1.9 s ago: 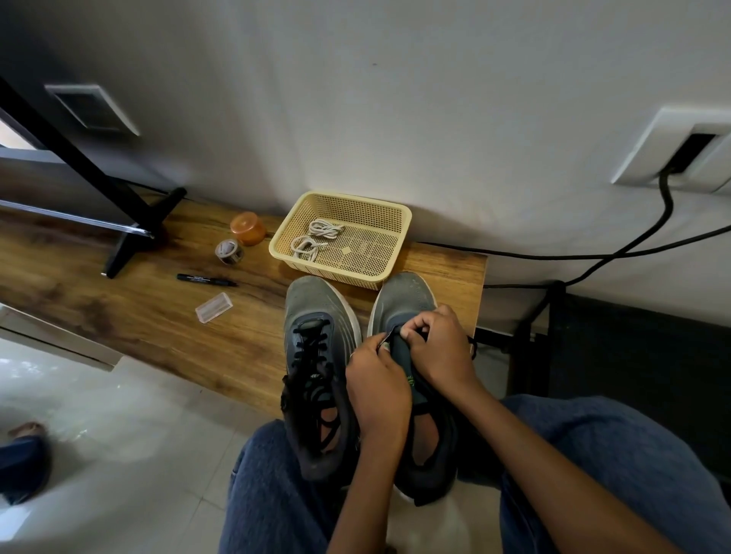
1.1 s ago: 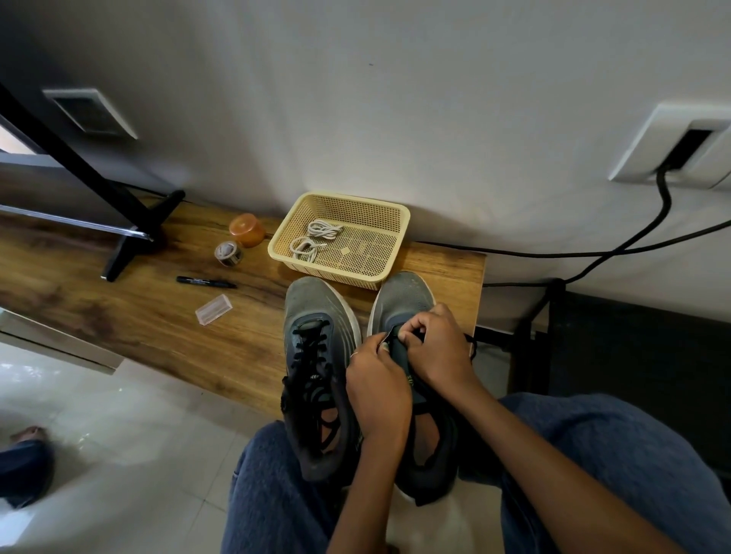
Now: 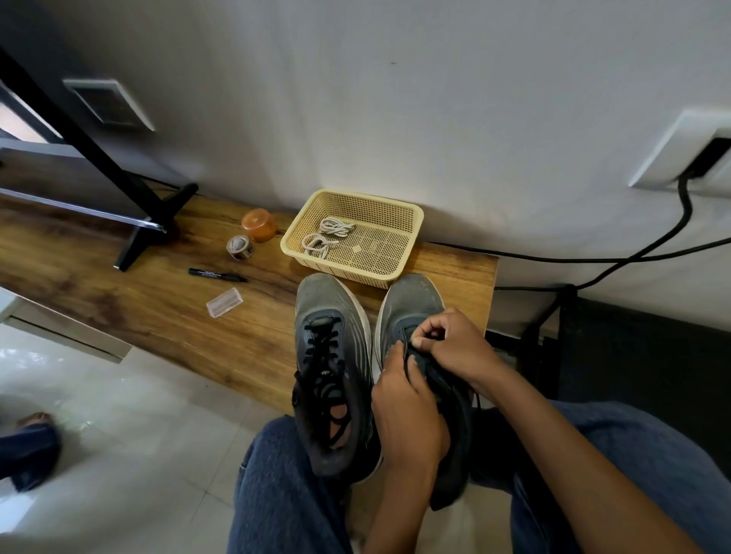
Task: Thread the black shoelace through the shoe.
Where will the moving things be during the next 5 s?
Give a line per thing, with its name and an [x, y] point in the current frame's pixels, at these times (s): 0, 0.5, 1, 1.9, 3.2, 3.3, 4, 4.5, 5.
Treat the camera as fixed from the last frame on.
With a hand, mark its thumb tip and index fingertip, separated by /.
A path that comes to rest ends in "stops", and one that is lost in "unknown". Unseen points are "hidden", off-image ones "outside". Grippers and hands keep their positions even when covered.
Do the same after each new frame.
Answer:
black shoelace: [418, 340] [413, 342] [406, 340] [440, 334] [421, 335] [420, 337] [407, 338] stops
left hand: [406, 354]/[398, 331] [394, 346]/[395, 328] [387, 332]/[393, 329] [386, 339]/[388, 341] [400, 350]/[398, 328] [392, 348]/[396, 332] [380, 351]/[386, 333] [384, 351]/[387, 332] [393, 347]/[390, 331]
right hand: [412, 336]/[410, 339] [404, 339]/[407, 342] [404, 338]/[407, 339] [447, 379]/[452, 360] [418, 331]/[416, 329] [417, 332]/[414, 333] [405, 332]/[404, 336] [409, 331]/[402, 331] [410, 339]/[409, 324]

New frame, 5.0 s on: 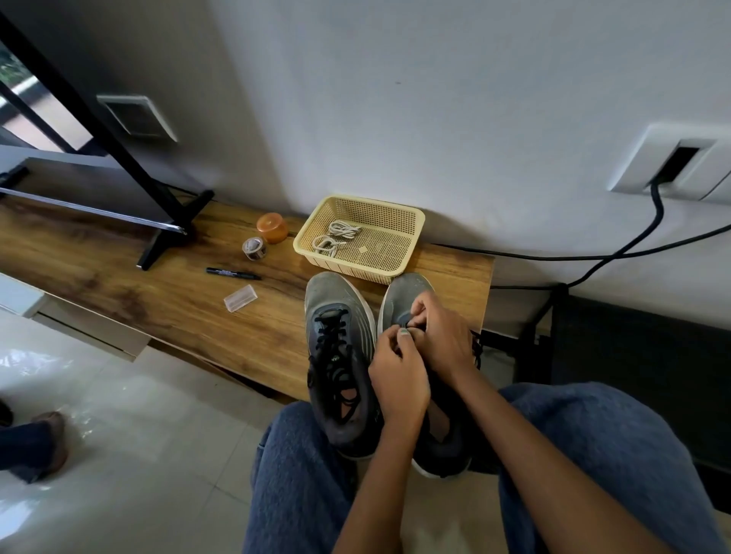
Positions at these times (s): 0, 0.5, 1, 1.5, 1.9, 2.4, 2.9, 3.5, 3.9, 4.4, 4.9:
black shoelace: [407, 328] [405, 325] [436, 325] [413, 324] [419, 326] [419, 326] [427, 324] [412, 322] [420, 325] [408, 321] [411, 323]
left hand: [398, 333]/[395, 321] [391, 316]/[391, 316] [391, 309]/[391, 306] [307, 287]/[306, 293] [375, 316]/[377, 293] [334, 288]/[328, 289] [396, 322]/[400, 317] [351, 297]/[340, 281] [384, 304]/[376, 310] [271, 277]/[270, 281] [266, 274]/[267, 279]
right hand: [413, 328]/[412, 315] [414, 328]/[415, 318] [439, 376]/[430, 338] [443, 375]/[436, 344] [444, 373]/[435, 345] [447, 372]/[436, 348] [444, 366]/[432, 341] [443, 373]/[434, 345] stops

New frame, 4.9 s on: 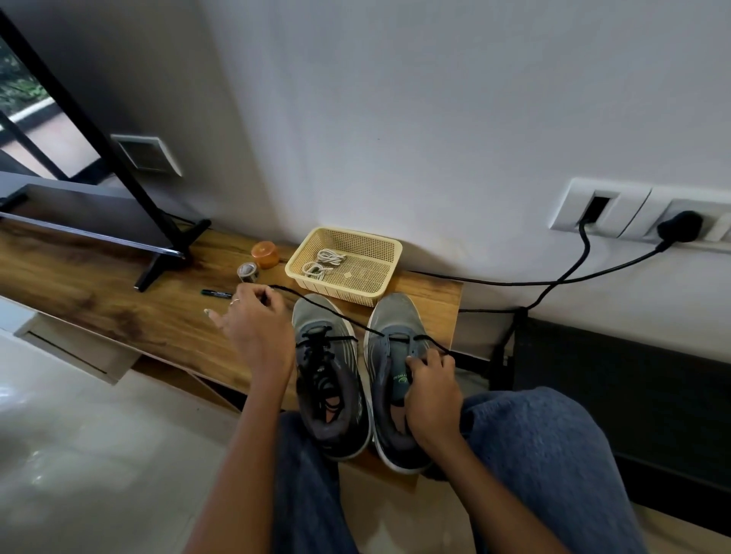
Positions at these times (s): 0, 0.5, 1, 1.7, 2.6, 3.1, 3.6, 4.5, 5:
black shoelace: [388, 336] [397, 334] [399, 340] [399, 342] [399, 347] [400, 344] [401, 348] [392, 257] [343, 310]
left hand: [265, 291]/[265, 296] [373, 334]/[378, 323] [377, 328]/[372, 327] [378, 327]/[379, 348] [384, 339]/[381, 339] [375, 329]/[366, 332] [359, 214]/[357, 245] outside outside
right hand: [419, 381]/[410, 356] [425, 338]/[419, 335] [423, 336]/[419, 335] [425, 343]/[420, 340] [418, 341]/[418, 344] [423, 339]/[425, 343] [482, 251]/[489, 281] outside [478, 10]/[473, 49]

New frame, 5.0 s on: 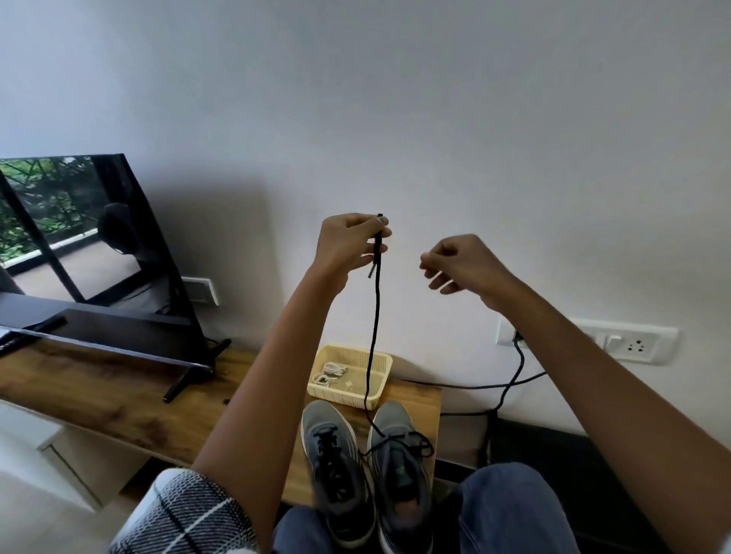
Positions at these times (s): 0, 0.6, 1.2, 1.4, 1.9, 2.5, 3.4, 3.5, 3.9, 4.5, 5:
black shoelace: [370, 388] [395, 415] [392, 415] [393, 420] [393, 417] [398, 423] [395, 424] [389, 429] [388, 423] [390, 363] [396, 304]
grey sneaker with green tongue logo: [401, 477] [401, 477] [403, 473] [401, 473] [400, 469] [399, 467] [396, 458] [396, 461] [396, 452] stops
left hand: [382, 219]/[386, 224] [382, 419]/[386, 425] [380, 450]/[376, 441] [377, 449]/[372, 436] [380, 456]/[368, 434] [374, 458]/[364, 437] [379, 434]/[373, 439] [362, 430]/[365, 438] [342, 405]/[351, 397] [367, 265]/[369, 262] [380, 183]/[383, 187]
right hand: [425, 256]/[424, 268] [425, 454]/[434, 459] [414, 431]/[411, 429] [415, 441]/[416, 439] [421, 441]/[425, 443] [438, 440]/[442, 442] [407, 430]/[412, 436] [397, 440]/[404, 442] [408, 395]/[407, 397] [423, 233]/[415, 232] [410, 181]/[408, 171]

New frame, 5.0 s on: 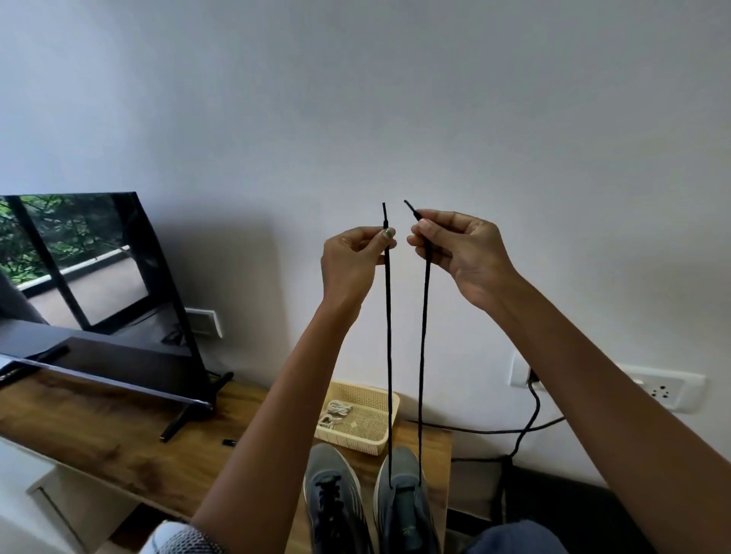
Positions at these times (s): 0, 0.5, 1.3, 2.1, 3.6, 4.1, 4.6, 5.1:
black shoelace: [405, 354] [409, 349] [405, 346] [401, 317] [395, 453] [388, 478] [385, 487] [389, 491]
grey sneaker with green tongue logo: [405, 514] [405, 514] [405, 514] [403, 517] [408, 532] [408, 532] [411, 517] [414, 524]
left hand: [389, 228]/[392, 232] [405, 219]/[409, 220] [404, 218]/[408, 225] [396, 187]/[405, 194] [324, 294]/[329, 296] [236, 385]/[231, 382] [402, 531]/[391, 511] [396, 516]/[397, 512]
right hand: [420, 227]/[418, 216] [411, 218]/[412, 218] [415, 403]/[402, 401] [392, 514]/[400, 485] [444, 295]/[438, 289] [440, 430]/[438, 430] [401, 473]/[401, 480] [403, 495]/[405, 499]

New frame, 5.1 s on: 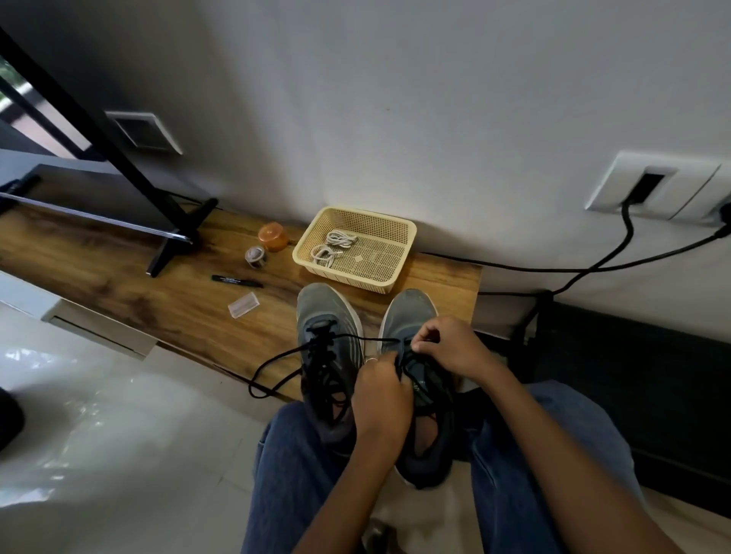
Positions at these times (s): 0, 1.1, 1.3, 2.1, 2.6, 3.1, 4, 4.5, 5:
black shoelace: [394, 340] [393, 341] [392, 341] [388, 343] [399, 341] [394, 342] [388, 345] [383, 350] [395, 342]
grey sneaker with green tongue logo: [419, 386] [415, 386] [414, 387] [414, 388] [413, 391] stops
left hand: [399, 369]/[402, 362] [377, 363]/[393, 358] [379, 364]/[392, 354] [384, 345]/[387, 348] [374, 347]/[380, 361] [364, 351]/[368, 358] [332, 328]/[343, 332] [306, 328]/[295, 315] [392, 342]/[393, 340]
right hand: [411, 345]/[413, 349] [403, 348]/[406, 354] [403, 347]/[407, 356] [399, 347]/[398, 349] [418, 425]/[419, 401] [424, 438]/[428, 386] [393, 396]/[413, 367] [400, 405]/[421, 394] [394, 408]/[412, 387]

